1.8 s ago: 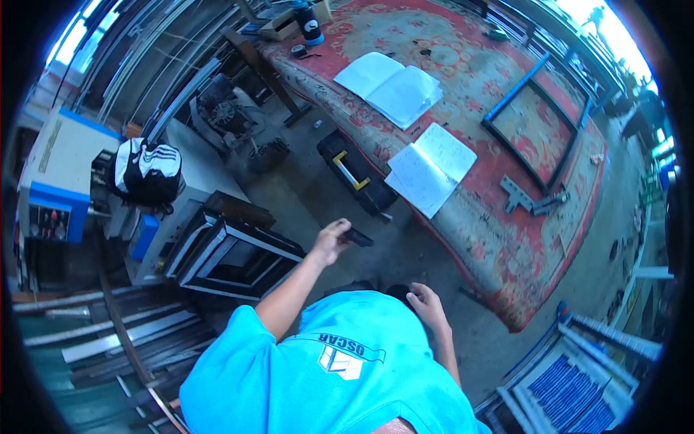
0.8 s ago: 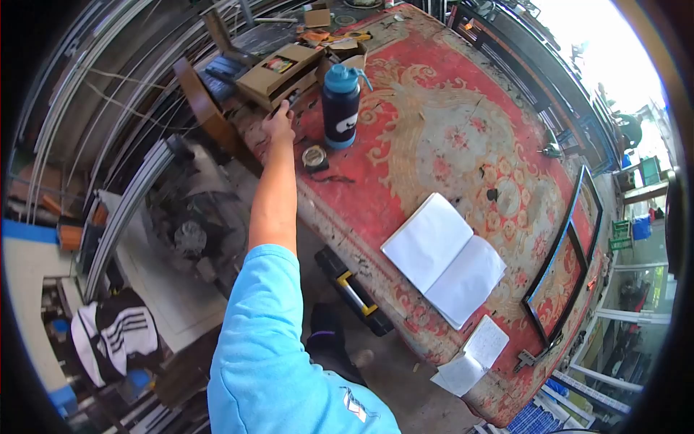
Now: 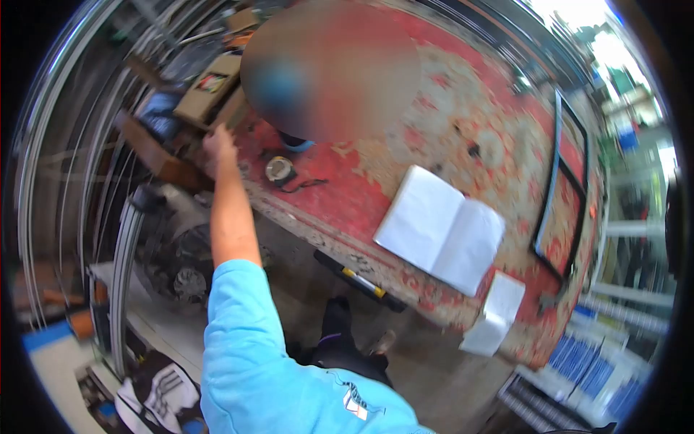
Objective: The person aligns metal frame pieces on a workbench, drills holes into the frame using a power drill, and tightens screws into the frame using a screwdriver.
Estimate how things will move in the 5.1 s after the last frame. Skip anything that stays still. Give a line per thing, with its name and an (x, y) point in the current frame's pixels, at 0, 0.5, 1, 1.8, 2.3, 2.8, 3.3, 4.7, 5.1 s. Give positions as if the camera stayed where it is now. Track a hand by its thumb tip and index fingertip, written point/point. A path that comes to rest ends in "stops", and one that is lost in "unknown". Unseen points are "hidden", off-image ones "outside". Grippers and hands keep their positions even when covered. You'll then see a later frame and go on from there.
left hand: (222, 122)/(217, 127) (341, 352)/(326, 353) (427, 378)/(417, 365) (553, 348)/(561, 335) (556, 344)/(559, 332) (563, 329)/(554, 328) (598, 290)/(592, 293) (643, 116)/(644, 111) (630, 83)/(630, 78)
right hand: (413, 407)/(412, 406) (397, 426)/(394, 423) outside (474, 433)/(472, 433) (538, 400)/(538, 401) (568, 356)/(566, 356) (588, 308)/(587, 309) (597, 140)/(597, 141) (580, 87)/(578, 87)

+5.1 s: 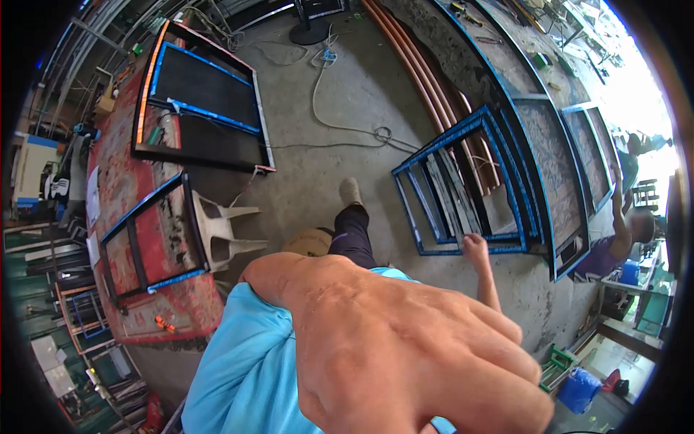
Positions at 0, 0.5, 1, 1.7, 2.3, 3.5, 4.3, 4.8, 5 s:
long black metal frame with blue film: (529, 100) (529, 100) (529, 100) (462, 23) (459, 30) (458, 16) stops
right hand: (464, 236)/(462, 235) (420, 207)/(421, 211) (416, 89)/(416, 94) (463, 29)/(456, 39) (465, 44)/(461, 44) (478, 22)/(479, 27) (476, 30)/(477, 35) (476, 18)/(476, 24) (473, 5)/(471, 8)

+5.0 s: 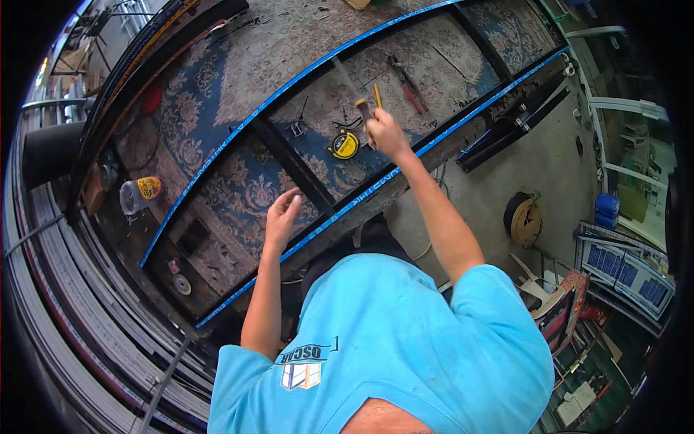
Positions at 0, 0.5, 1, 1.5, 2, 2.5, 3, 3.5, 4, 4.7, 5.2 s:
long black metal frame with blue film: (336, 132) (336, 132) (336, 132) (336, 132) (336, 132) (336, 132) (336, 132) (336, 132) (336, 132) (320, 187) (333, 198)
screwdriver with yellow and black handle: (361, 105) (408, 222) (482, 204) (509, 182) (497, 169) (502, 163) (486, 192) (474, 228) (441, 292) (414, 276) (410, 282)
left hand: (301, 200)/(301, 192) (352, 175)/(361, 176) (409, 87)/(413, 101) outside outside outside (382, 126)/(378, 121) (358, 288)/(354, 284) (319, 234)/(307, 232) (333, 230)/(324, 229) (335, 231)/(325, 224)
right hand: (369, 123)/(366, 125) (415, 222)/(407, 235) (485, 212)/(486, 204) (510, 190)/(511, 188) (500, 177)/(501, 174) (505, 170)/(505, 167) (490, 202)/(490, 194) (480, 235)/(481, 225) (447, 297)/(450, 288) (415, 283)/(417, 278) (411, 288)/(413, 284)

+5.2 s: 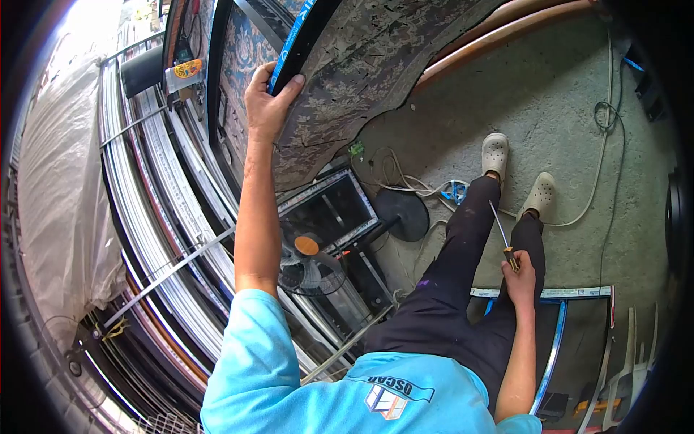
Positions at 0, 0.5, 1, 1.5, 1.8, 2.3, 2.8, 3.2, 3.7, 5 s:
long black metal frame with blue film: (266, 20) (265, 29) (265, 29) outside outside outside outside (156, 1) (116, 8) (116, 2)
screwdriver with yellow and black handle: (509, 252) (475, 244) (403, 212) (391, 316) (314, 382) (264, 376) hidden hidden hidden hidden
small screw: hidden hidden (374, 136) (425, 166) (390, 207) (331, 183) hidden hidden hidden hidden
left hand: (299, 77)/(288, 67) (298, 120)/(302, 106) (345, 128)/(350, 119) (293, 79)/(273, 76) (241, 80)/(236, 73) (198, 79)/(210, 53) (197, 78)/(201, 50) (149, 103)/(158, 73) (125, 81)/(100, 64) (111, 61)/(95, 60)
right hand: (506, 264)/(513, 259) (477, 260)/(486, 247) (436, 237)/(444, 214) (470, 307)/(496, 284) (421, 359)/(458, 343) (375, 357)/(415, 327) unknown

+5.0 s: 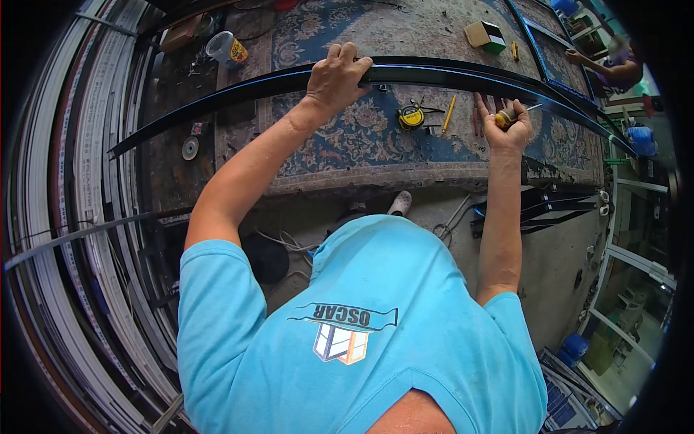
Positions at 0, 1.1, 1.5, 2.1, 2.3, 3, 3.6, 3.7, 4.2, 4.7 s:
long black metal frame with blue film: (412, 73) (411, 72) (462, 76) (456, 76) (442, 70) (426, 66) (410, 111) stops
screwdriver with yellow and black handle: (509, 116) (506, 116) (473, 170) (471, 100) stops
left hand: (366, 83)/(369, 62) (357, 85)/(369, 65) (367, 89)/(375, 72) (370, 91)/(378, 72) (372, 83)/(377, 65) (373, 82)/(371, 64) (368, 168)/(370, 143) (373, 170)/(371, 145) (383, 165)/(368, 144) (369, 142)/(364, 147)
right hand: (513, 100)/(506, 95) (510, 104)/(507, 104) (477, 158)/(475, 162) (448, 153)/(465, 143) (451, 161)/(462, 150) (516, 117)/(509, 112) (487, 149)/(482, 150) (482, 151)/(478, 152) (480, 154)/(480, 160) (479, 151)/(479, 161)

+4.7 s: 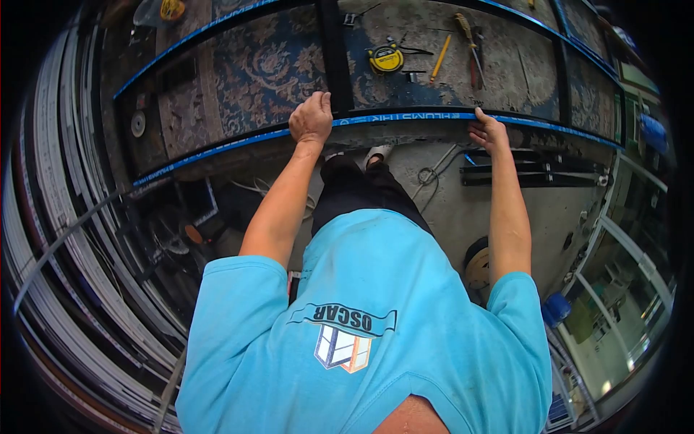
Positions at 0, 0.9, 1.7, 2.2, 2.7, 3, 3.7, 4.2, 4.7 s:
long black metal frame with blue film: (385, 54) (365, 54) stops
green power drill: hidden (403, 381) (403, 381) (404, 377) (405, 351) (372, 316) (384, 211) (372, 207) (357, 197)
left hand: (328, 93)/(323, 99) (355, 120)/(339, 110) (351, 248)/(338, 243) (352, 260)/(342, 247) (396, 302)/(383, 300) (379, 284)/(379, 291) (377, 113)/(360, 101) (381, 117)/(364, 90) (376, 111)/(367, 92)
right hand: (475, 107)/(474, 116) (350, 307)/(344, 307) (404, 375)/(400, 379) (401, 375)/(399, 375) (385, 355)/(404, 347) (355, 332)/(371, 310) (383, 228)/(388, 200) (366, 211)/(387, 192) (354, 197)/(372, 182)

